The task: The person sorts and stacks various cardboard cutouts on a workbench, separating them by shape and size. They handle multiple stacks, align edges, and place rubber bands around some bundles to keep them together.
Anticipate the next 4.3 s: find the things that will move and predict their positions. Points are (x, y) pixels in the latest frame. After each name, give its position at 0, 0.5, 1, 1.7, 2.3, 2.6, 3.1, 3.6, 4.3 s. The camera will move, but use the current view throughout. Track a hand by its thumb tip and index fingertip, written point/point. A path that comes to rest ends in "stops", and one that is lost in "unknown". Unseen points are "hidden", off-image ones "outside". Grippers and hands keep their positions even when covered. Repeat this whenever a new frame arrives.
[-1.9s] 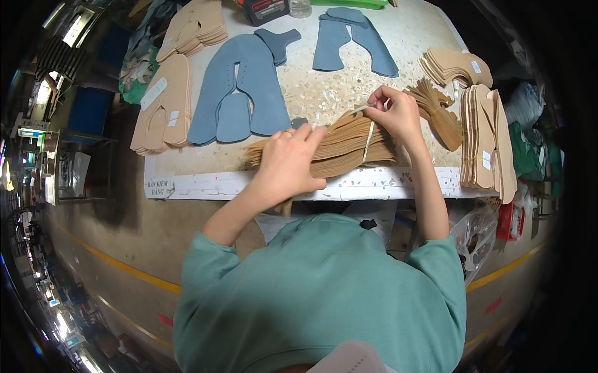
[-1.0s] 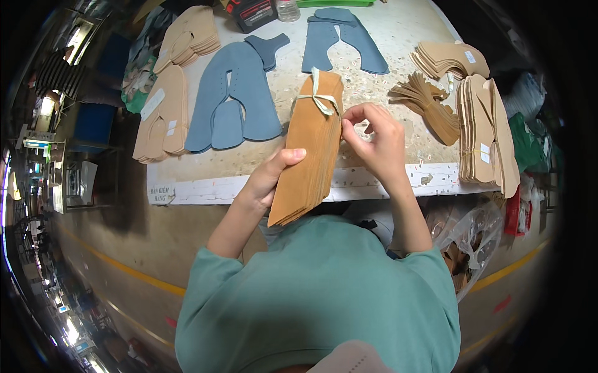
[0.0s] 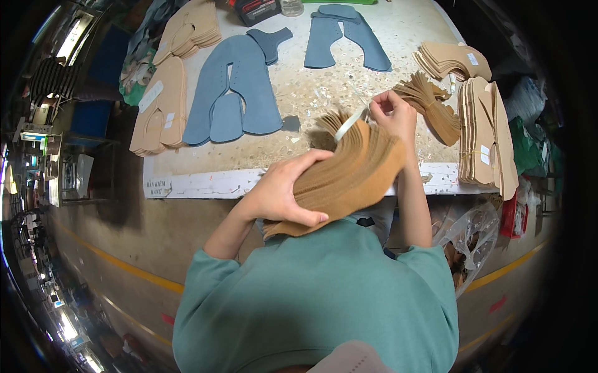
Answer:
stack of wide tan strips: (344, 182) (294, 148) (320, 128) (335, 138) (340, 138) (338, 136) (314, 137) (317, 140) (308, 135)
stack of narrow brown strips: hidden hidden hidden (302, 141) (288, 142) (299, 138) hidden hidden hidden
cream tie ribbon: (351, 123) (402, 59) stops
left hand: (320, 218)/(331, 157) (257, 187)/(295, 138) (333, 148)/(298, 121) (323, 134)/(295, 112) (312, 133)/(291, 110) (328, 129)/(299, 121) (304, 133)/(309, 110) (313, 131)/(314, 111) (307, 125)/(313, 111)
right hand: (374, 99)/(376, 100) (424, 52)/(425, 54) (348, 147)/(337, 126) (341, 138)/(350, 111) (326, 149)/(348, 110) (330, 145)/(345, 112) (333, 124)/(316, 92) (329, 147)/(314, 100) (312, 153)/(318, 116)

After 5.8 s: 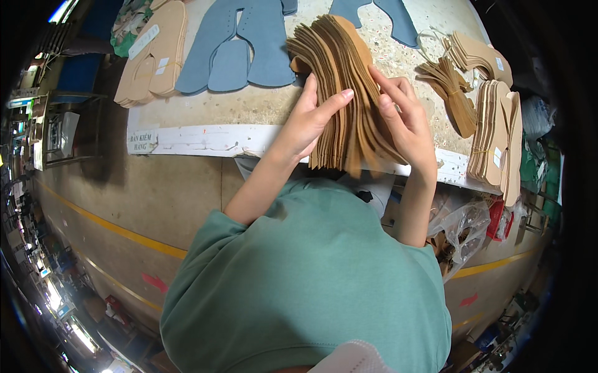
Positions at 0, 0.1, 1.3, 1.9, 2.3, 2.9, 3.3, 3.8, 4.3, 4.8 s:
stack of wide tan strips: (355, 98) (355, 98) (327, 59) (321, 75) (323, 78) (319, 53) (321, 66) (281, 81) (249, 94) (261, 91)
stack of narrow brown strips: (332, 98) (332, 98) (355, 98) (356, 115) (362, 125) (358, 143) (396, 85) (482, 178) (360, 105) (353, 97)
stack of narrow brown strips: (320, 98) (320, 98) (351, 140) (353, 155) (354, 164) (341, 170) (376, 110) (469, 205) (341, 117) (340, 116)
left hand: (346, 91)/(340, 66) (347, 91)/(339, 67) (332, 161)/(324, 81) (328, 158)/(325, 93) (323, 157)/(319, 85) (339, 124)/(311, 60) (343, 113)/(322, 62) (291, 87)/(284, 58) (239, 90)/(247, 71) (255, 74)/(255, 66)
right hand: (377, 98)/(371, 70) (376, 96)/(370, 69) (319, 154)/(365, 99) (342, 190)/(430, 95) (345, 191)/(372, 59) (325, 193)/(372, 110) (356, 94)/(390, 32) (524, 200)/(479, 93) (334, 44)/(353, 32) (348, 125)/(371, 75)

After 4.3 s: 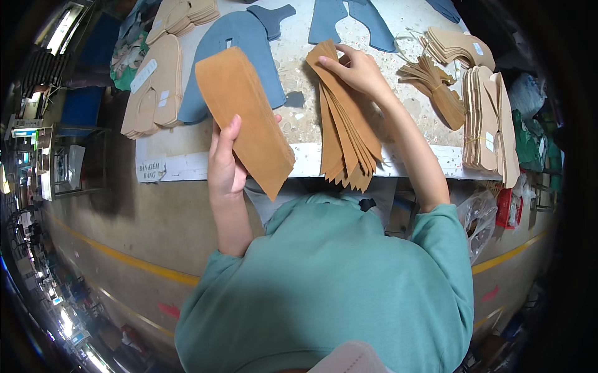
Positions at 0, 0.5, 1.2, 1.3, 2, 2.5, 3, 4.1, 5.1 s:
stack of wide tan strips: (245, 119) (256, 116) stops
stack of narrow brown strips: (350, 117) (341, 111) (351, 114) (350, 110) (344, 98) (351, 99) (347, 102) (383, 98) (403, 105)
stack of narrow brown strips: (335, 131) (331, 129) (361, 129) stops
left hand: (235, 116)/(241, 98) (249, 100)/(249, 93) (325, 136)/(315, 111) (326, 136)/(317, 111) (328, 128)/(336, 119) (320, 125)/(334, 113) (323, 126)/(334, 111) (289, 201)/(306, 153) (386, 97)/(373, 74)
right hand: (318, 62)/(334, 48) (340, 137)/(354, 86) (362, 116)/(360, 105) (364, 115)/(360, 103) (351, 133)/(356, 95) (373, 123)/(364, 100) (354, 134)/(359, 98) (396, 119)/(398, 98) (402, 135)/(421, 111)

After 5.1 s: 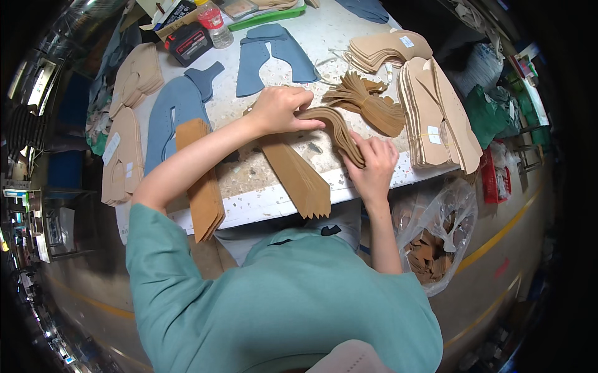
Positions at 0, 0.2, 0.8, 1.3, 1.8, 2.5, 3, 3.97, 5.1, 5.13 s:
stack of narrow brown strips: (336, 129) (332, 130) (338, 137) (340, 155) (337, 132) stops
stack of narrow brown strips: (294, 170) (294, 170) (294, 170) (294, 170) (294, 170) (294, 170) (280, 165) (292, 143) stops
left hand: (316, 128)/(299, 109) (310, 134)/(310, 109) (301, 131)/(308, 116) (269, 141)/(296, 122) (304, 108)/(308, 90) (274, 122)/(287, 103) (246, 151)/(249, 132) (263, 149)/(265, 128) (256, 105)/(250, 96) (253, 110)/(248, 101)
right hand: (342, 158)/(354, 130) (353, 155)/(364, 135) (364, 157)/(372, 144) (385, 189)/(392, 172) (372, 157)/(378, 141) (362, 159)/(374, 134) (295, 184)/(312, 168) (322, 163)/(326, 137) (317, 159)/(315, 152) (317, 159)/(315, 151)

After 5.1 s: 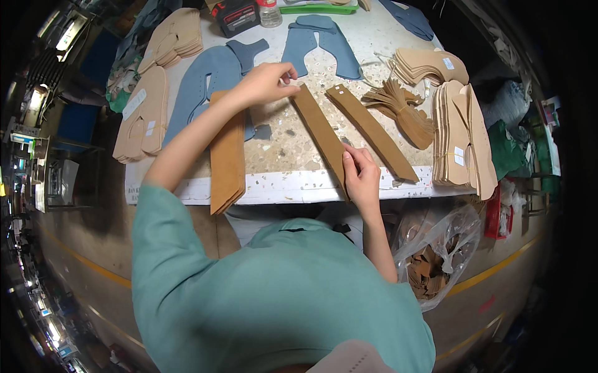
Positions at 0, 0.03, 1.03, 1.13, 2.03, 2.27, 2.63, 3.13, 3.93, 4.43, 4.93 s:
stack of wide tan strips: (227, 154) (227, 154) (227, 154) (227, 154) (228, 147) (224, 150) (229, 148) (244, 148) (273, 148) (269, 149) (276, 145)
stack of narrow brown strips: (374, 131) (374, 131) (365, 136) (363, 140) (380, 140) (376, 130) (391, 125) (398, 132) stops
stack of narrow brown strips: (320, 132) (321, 132) (333, 146) (343, 148) (360, 143) (358, 133) (375, 129) (382, 140) stops
banded bundle of small brown cutouts: (401, 112) (401, 112) (401, 112) (401, 112) (407, 99) (411, 106) stops
left hand: (297, 89)/(292, 79) (294, 93)/(290, 83) (330, 166)/(324, 135) (341, 166)/(335, 135) (220, 148)/(219, 135) (195, 154)/(200, 148) (223, 163)/(217, 153) (224, 149)/(227, 146) (261, 149)/(251, 129) (254, 150)/(248, 130) (266, 143)/(254, 114)
right hand: (346, 154)/(344, 147) (346, 154)/(344, 146) (378, 158)/(381, 146) (374, 160)/(377, 147) (384, 122)/(413, 95) (352, 154)/(376, 123) (372, 155)/(389, 123) (267, 158)/(264, 129) (268, 146)/(272, 120) (254, 162)/(274, 122) (282, 144)/(286, 108)

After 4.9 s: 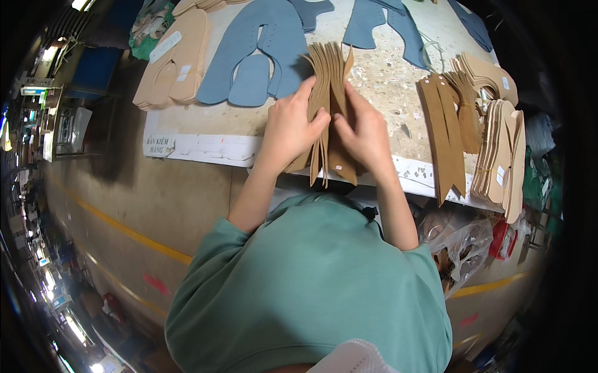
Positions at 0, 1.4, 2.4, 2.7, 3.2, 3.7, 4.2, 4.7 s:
stack of wide tan strips: (340, 117) (406, 127) (412, 136) (410, 134) (400, 117) stops
stack of wide tan strips: (316, 114) (372, 125) (379, 126) (381, 128) (375, 132) stops
stack of narrow brown strips: (451, 133) (451, 133) (447, 141) (450, 121) (442, 115) stops
stack of narrow brown strips: (437, 138) (437, 138) (432, 140) (433, 129) (425, 115) stops
left hand: (322, 110)/(315, 76) (359, 167)/(355, 130) (366, 145)/(367, 111) (339, 131)/(336, 92) (227, 98)/(201, 77) (145, 99)/(128, 113) (149, 84)/(154, 85) (160, 62)/(159, 76)
right hand: (340, 116)/(350, 78) (417, 165)/(424, 150) (444, 153)/(450, 138) (426, 141)/(443, 114) (400, 126)/(398, 88) (235, 91)/(226, 63) (201, 86)/(205, 67) (196, 88)/(204, 70)

